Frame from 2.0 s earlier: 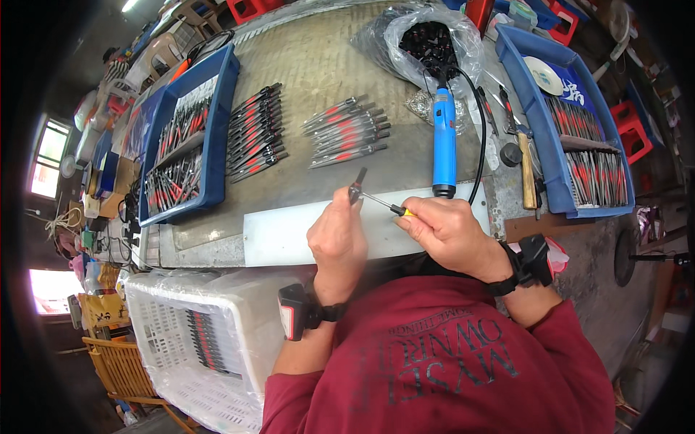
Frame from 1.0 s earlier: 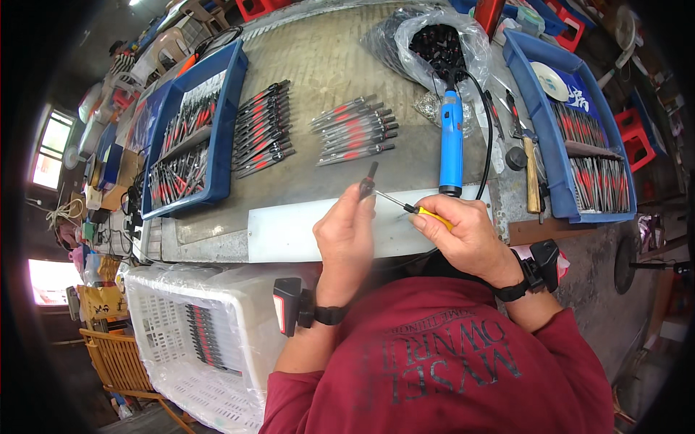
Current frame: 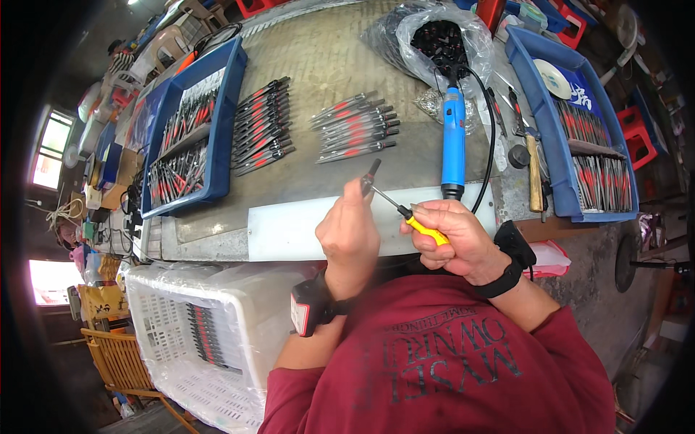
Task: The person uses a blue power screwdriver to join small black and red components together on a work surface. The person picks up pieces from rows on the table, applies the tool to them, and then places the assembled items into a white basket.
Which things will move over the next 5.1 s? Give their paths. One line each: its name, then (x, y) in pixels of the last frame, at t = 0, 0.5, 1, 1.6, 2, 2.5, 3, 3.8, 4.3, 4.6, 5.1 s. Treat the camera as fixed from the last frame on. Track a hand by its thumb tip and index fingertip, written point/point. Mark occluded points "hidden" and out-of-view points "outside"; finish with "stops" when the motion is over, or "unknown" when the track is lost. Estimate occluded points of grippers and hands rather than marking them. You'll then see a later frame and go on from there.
yellow-handled screwdriver: (410, 217) (405, 202) (402, 203) (419, 202) (504, 158) (508, 163) (507, 172) stops
grey and red drawing compass: (366, 188) (364, 184) (365, 184) (363, 189) (362, 199) (375, 206) (388, 215) (395, 212) stops
left hand: (364, 192)/(358, 175) (363, 191)/(361, 177) (364, 189)/(360, 176) (367, 192)/(366, 180) (364, 195)/(369, 181) (375, 200)/(378, 188) (381, 198)/(382, 187) (392, 200)/(389, 187) (403, 214)/(403, 227) (401, 218)/(399, 233) (396, 227)/(393, 237)
right hand: (418, 214)/(410, 226) (409, 213)/(421, 222) (410, 209)/(408, 225) (426, 212)/(426, 208) (507, 172)/(507, 158) (507, 179)/(516, 158) (491, 186)/(490, 182) (407, 235)/(406, 237) (413, 232)/(411, 236) (416, 232)/(414, 236) (427, 229)/(429, 233)

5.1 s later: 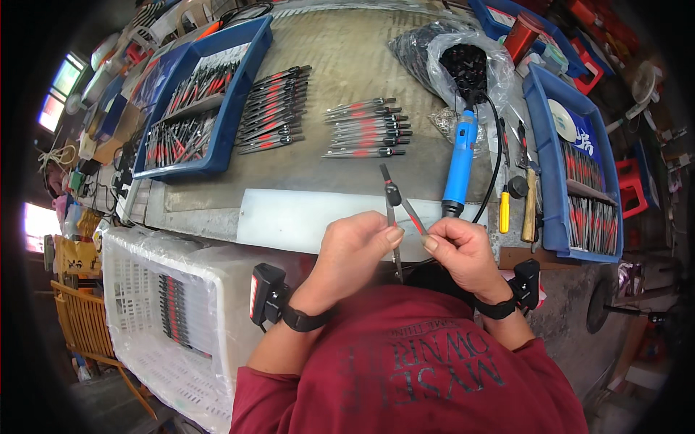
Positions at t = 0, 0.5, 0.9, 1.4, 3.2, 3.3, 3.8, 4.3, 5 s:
grey and red drawing compass: (402, 219) (400, 221) (404, 203) (62, 344) (215, 281) (215, 281) (213, 281) hidden hidden
left hand: (396, 232)/(389, 242) (402, 248)/(423, 234) (422, 241)/(424, 229) unknown
right hand: (425, 240)/(426, 244) (424, 248)/(424, 256) (414, 252)/(407, 259) (444, 197)/(435, 206) (413, 199)/(413, 209) (413, 199)/(412, 209) (415, 201)/(415, 211) (415, 212)/(412, 217) (422, 214)/(417, 217)

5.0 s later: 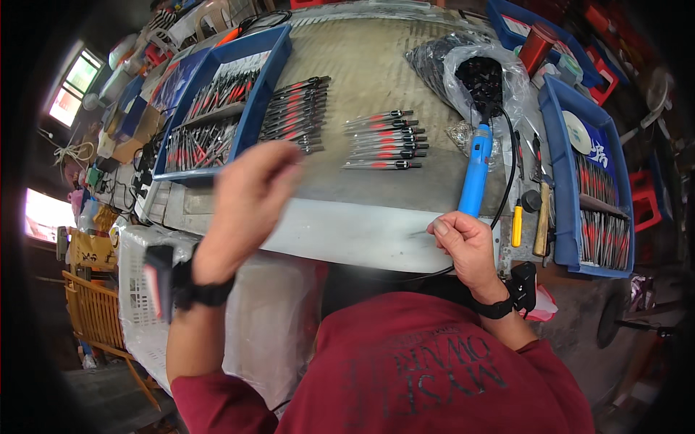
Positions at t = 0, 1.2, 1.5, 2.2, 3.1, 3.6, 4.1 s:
grey and red drawing compass: (382, 165) (442, 194) (441, 200) (452, 201) (350, 122) (96, 248) (211, 296)
left hand: (291, 171)/(292, 154) (450, 196)/(445, 205) (440, 209)/(427, 219) (460, 225)/(468, 207) (395, 181)/(396, 151) (87, 245)/(95, 252) (209, 290)/(209, 298)
right hand: (435, 227)/(431, 230) (443, 215)/(440, 215) (449, 223)/(446, 223) (468, 222)/(467, 227) (465, 221)/(448, 222) (483, 196)/(474, 201) (466, 188)/(460, 198)

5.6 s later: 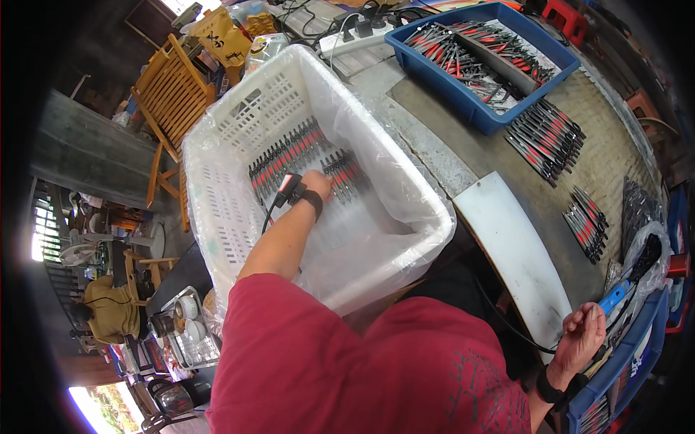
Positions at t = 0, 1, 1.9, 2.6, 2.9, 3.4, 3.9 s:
grey and red drawing compass: (581, 238) (581, 238) (605, 292) (601, 308) (603, 309) (615, 324) (613, 317)
left hand: (329, 178)/(327, 185) (604, 200)/(606, 193) (612, 305)/(610, 300) (607, 319)/(595, 316) (607, 319)/(596, 315) (630, 355)/(621, 338) (625, 348)/(623, 342)
right hand: (597, 308)/(587, 309) (598, 342)/(591, 336) (594, 319)/(594, 311) (592, 331)/(589, 327) (596, 335)/(593, 332) (602, 345)/(594, 340) (598, 346)/(592, 332)

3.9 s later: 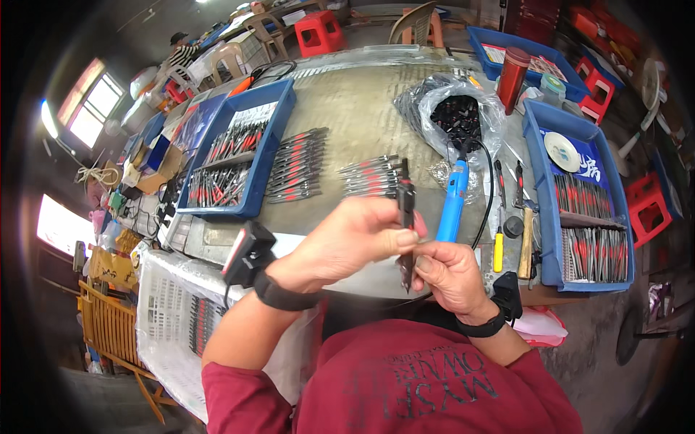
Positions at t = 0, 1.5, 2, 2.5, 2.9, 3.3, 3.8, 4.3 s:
grey and red drawing compass: (407, 226) (239, 325) (238, 324) (238, 323) (239, 323) (241, 322) hidden hidden
left hand: (420, 240)/(425, 233) (233, 320)/(233, 324) (234, 317)/(234, 322) (235, 319)/(235, 322) (236, 320)/(235, 322) (234, 320)/(236, 324) (154, 269)/(159, 272) (312, 174)/(310, 166)
right hand: (418, 261)/(403, 257) (414, 228)/(409, 237) (407, 231)/(403, 239) (407, 232)/(404, 240) (406, 235)/(402, 244) (407, 236)/(402, 245) (398, 255)/(397, 255) (388, 260)/(390, 255)

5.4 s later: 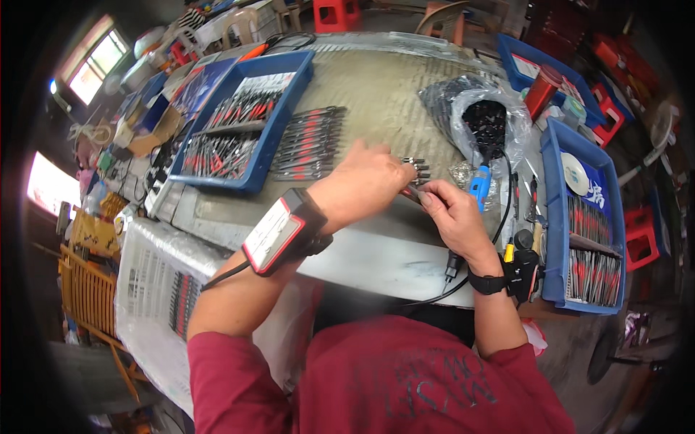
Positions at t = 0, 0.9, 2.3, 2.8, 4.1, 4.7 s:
grey and red drawing compass: (407, 191) (173, 257) (159, 241) (166, 256) (199, 314) (218, 315)
grey and red drawing compass: (384, 156) (384, 156) (384, 156) (384, 156) (400, 155) (394, 150)
left hand: (394, 183)/(397, 183) (169, 261)/(174, 262) (155, 237)/(162, 234) (160, 254)/(165, 248) (205, 316)/(203, 315) (220, 309)/(221, 319)
right hand: (424, 194)/(425, 190) (597, 172)/(587, 168) (545, 408)/(548, 409) (684, 170)/(681, 161) (427, 152)/(430, 147) (425, 147)/(430, 145)

